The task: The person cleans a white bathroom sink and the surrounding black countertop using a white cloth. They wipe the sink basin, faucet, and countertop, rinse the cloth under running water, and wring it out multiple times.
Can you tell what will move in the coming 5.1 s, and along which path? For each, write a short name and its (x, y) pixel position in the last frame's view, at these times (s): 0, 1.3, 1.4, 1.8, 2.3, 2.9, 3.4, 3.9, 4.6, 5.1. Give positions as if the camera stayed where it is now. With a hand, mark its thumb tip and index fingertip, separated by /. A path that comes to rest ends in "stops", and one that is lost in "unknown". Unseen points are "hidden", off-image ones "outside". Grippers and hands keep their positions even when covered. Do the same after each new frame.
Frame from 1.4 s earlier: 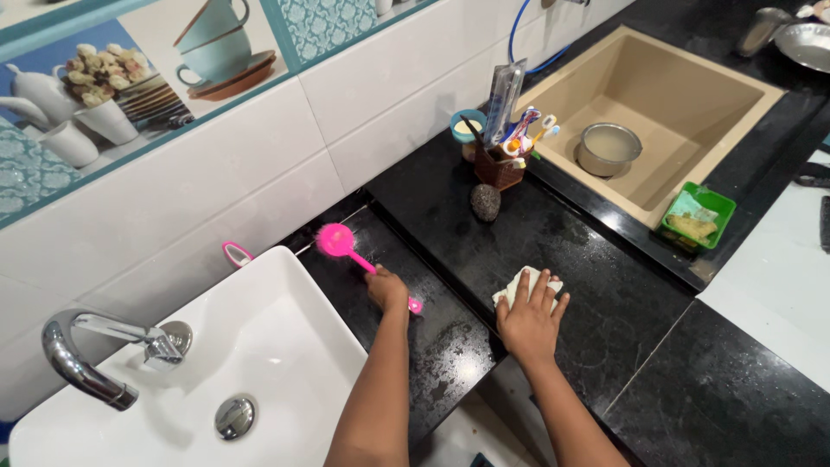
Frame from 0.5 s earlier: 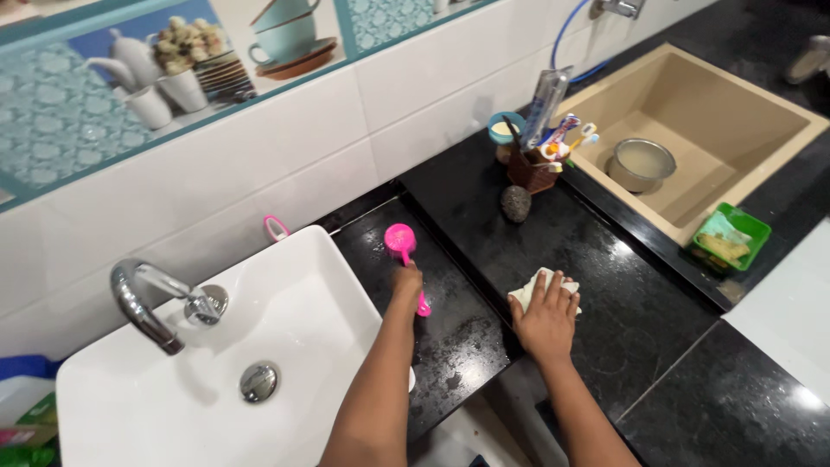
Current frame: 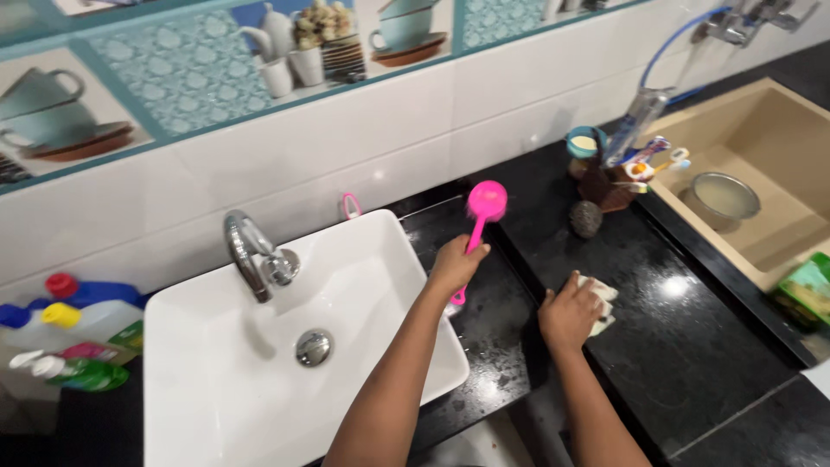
pink long-handled scrub brush: (479, 227) (436, 206) (435, 207) (434, 205) (435, 204) (434, 213) (446, 223) (417, 224) (408, 219) (408, 219)
white cloth: (595, 304) (461, 207) (457, 209) (448, 249) (452, 261) (521, 312) (487, 282) (489, 286) (462, 200) (525, 282)
left hand: (482, 248)/(475, 250) (442, 223)/(442, 218) (441, 222)/(439, 214) (440, 222)/(436, 220) (440, 223)/(436, 222) (442, 230)/(436, 232) (443, 238)/(442, 243) (411, 199)/(409, 192) (437, 244)/(441, 243) (433, 247)/(437, 246)
right hand: (549, 290)/(573, 268) (439, 227)/(453, 202) (435, 237)/(444, 207) (434, 288)/(427, 262) (434, 287)/(430, 267) (514, 344)/(512, 314) (470, 312)/(474, 279) (472, 315)/(477, 282) (473, 230)/(468, 215) (543, 327)/(534, 300)

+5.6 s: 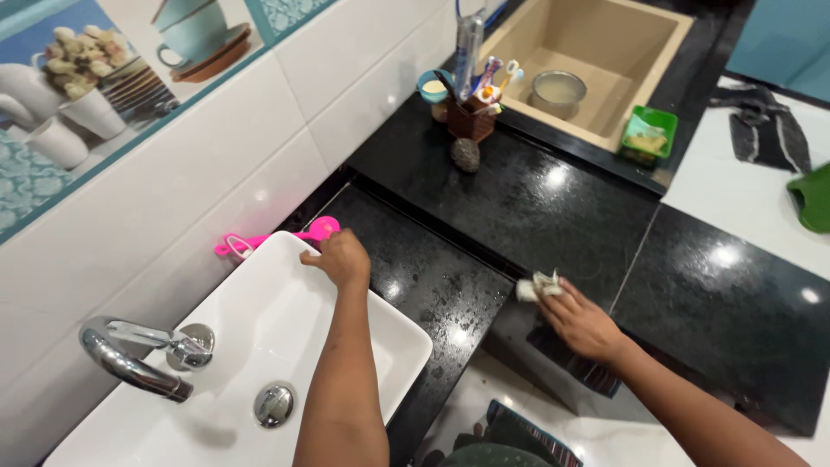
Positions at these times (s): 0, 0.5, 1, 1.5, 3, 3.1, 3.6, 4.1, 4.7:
white cloth: (538, 287) (466, 286) (497, 292) (462, 275) outside outside (396, 447) outside outside
left hand: (345, 245)/(351, 244) (356, 244)/(362, 243) (485, 283)/(492, 276) (501, 296)/(467, 271) outside outside outside/(377, 458) outside outside
right hand: (559, 320)/(538, 295) (512, 291)/(503, 276) (560, 294)/(547, 265) (524, 285)/(538, 274) (351, 422)/(328, 392) (346, 425)/(326, 392) outside outside outside

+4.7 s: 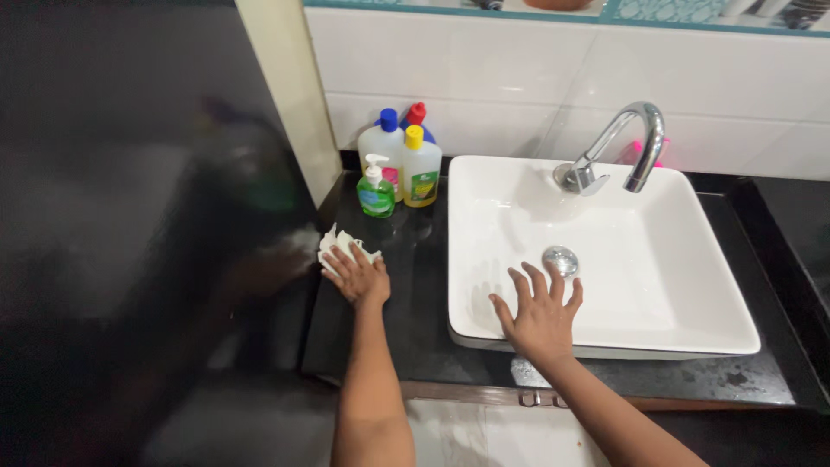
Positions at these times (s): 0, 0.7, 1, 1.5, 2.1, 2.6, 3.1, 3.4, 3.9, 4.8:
white cloth: (342, 250) (430, 257) (435, 240) (445, 206) (446, 344) (726, 366) (487, 342) (536, 364) (761, 400) (585, 395)
left hand: (380, 258)/(352, 241) (431, 281)/(435, 263) (446, 220)/(457, 228) (454, 229)/(445, 208) (484, 322)/(446, 333) (715, 330)/(706, 342) (478, 331)/(476, 323) (562, 348)/(538, 349) (764, 414)/(772, 385) (625, 399)/(585, 387)
right hand: (494, 300)/(511, 272) (491, 302)/(512, 275) (491, 301)/(512, 273) (496, 301)/(516, 272) (533, 300)/(516, 285) outside/(784, 304) (756, 326)/(753, 304) (748, 331)/(746, 299) (760, 335)/(757, 302) (745, 333)/(749, 301)

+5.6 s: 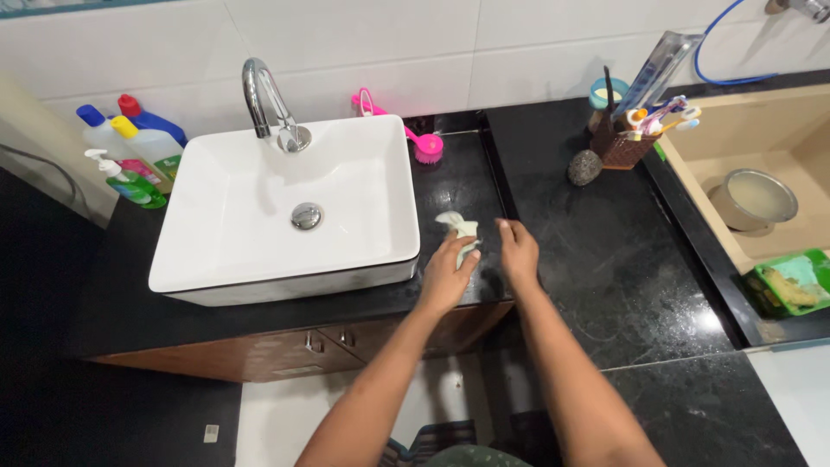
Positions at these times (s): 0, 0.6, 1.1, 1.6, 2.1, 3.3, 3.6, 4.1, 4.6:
white cloth: (459, 235) (442, 245) (414, 205) (415, 208) (418, 211) (420, 233) (420, 197) (421, 256) (409, 216)
left hand: (471, 254)/(474, 244) (390, 225)/(378, 215) (380, 216)/(375, 215) (379, 211)/(372, 211) (379, 210)/(373, 215) (376, 211)/(375, 225) (375, 210)/(375, 224) (376, 212)/(376, 226) (409, 221)/(407, 206)
right hand: (501, 225)/(498, 224) (436, 281)/(435, 253) (426, 198)/(424, 196) (410, 132)/(392, 137) (421, 233)/(416, 215) (435, 224)/(411, 222) (436, 185)/(414, 188) (435, 244)/(422, 238) (446, 214)/(417, 208)

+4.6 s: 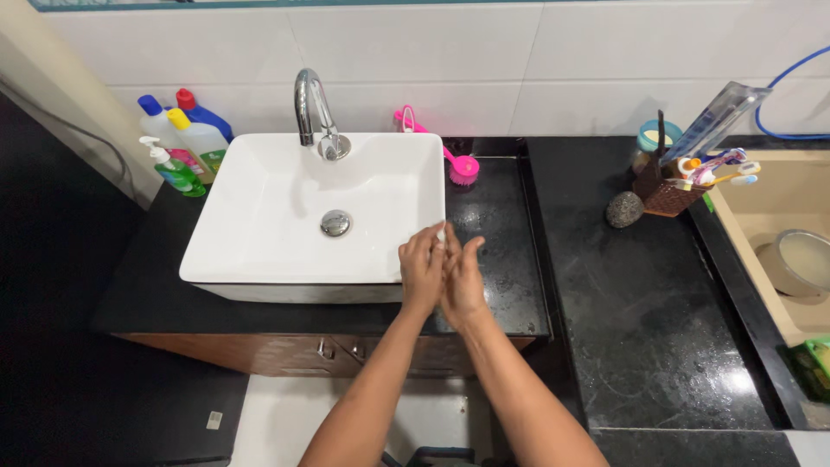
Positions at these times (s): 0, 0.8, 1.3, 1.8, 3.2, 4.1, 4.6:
white cloth: (441, 237) (218, 274) (217, 264) (216, 254) (430, 266) (422, 189) (418, 189)
left hand: (441, 243)/(440, 227) (222, 280)/(221, 282) (413, 274)/(410, 279) (220, 262)/(215, 256) (426, 257)/(430, 260) (441, 197)/(425, 185) (432, 210)/(422, 189)
right hand: (480, 242)/(450, 230) (375, 266)/(385, 240) (396, 238)/(402, 213) (374, 246)/(388, 215) (451, 225)/(458, 226) stops

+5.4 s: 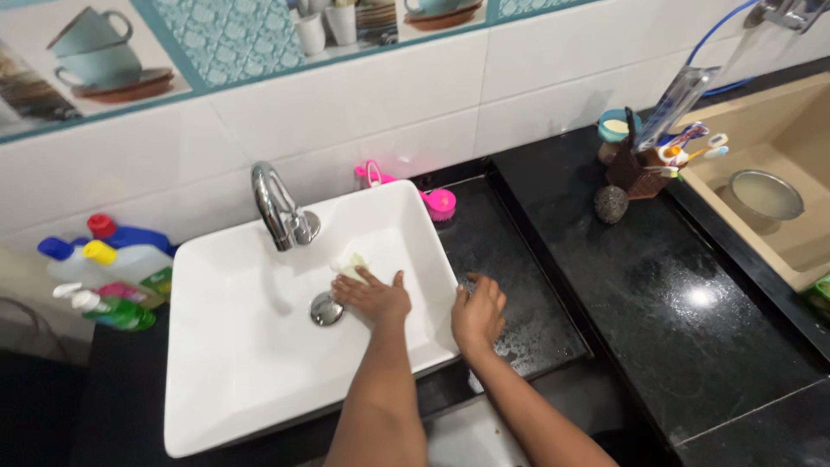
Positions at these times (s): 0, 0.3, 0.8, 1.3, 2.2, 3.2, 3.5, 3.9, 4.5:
white cloth: (351, 270) (409, 283) (373, 360) (236, 406) (200, 254) (295, 227) (326, 218) (309, 196) (300, 256)
left hand: (399, 271)/(359, 262) (428, 301)/(414, 276) (372, 365)/(371, 357) (221, 406)/(223, 404) (222, 270)/(193, 254) (336, 262)/(321, 240) (347, 240)/(331, 214) (351, 213)/(322, 188) (300, 271)/(308, 256)
right hand: (460, 289)/(471, 279) (459, 286)/(470, 275) (443, 294)/(440, 282) (444, 300)/(442, 278) (426, 283)/(429, 255) (417, 263)/(417, 213) stops

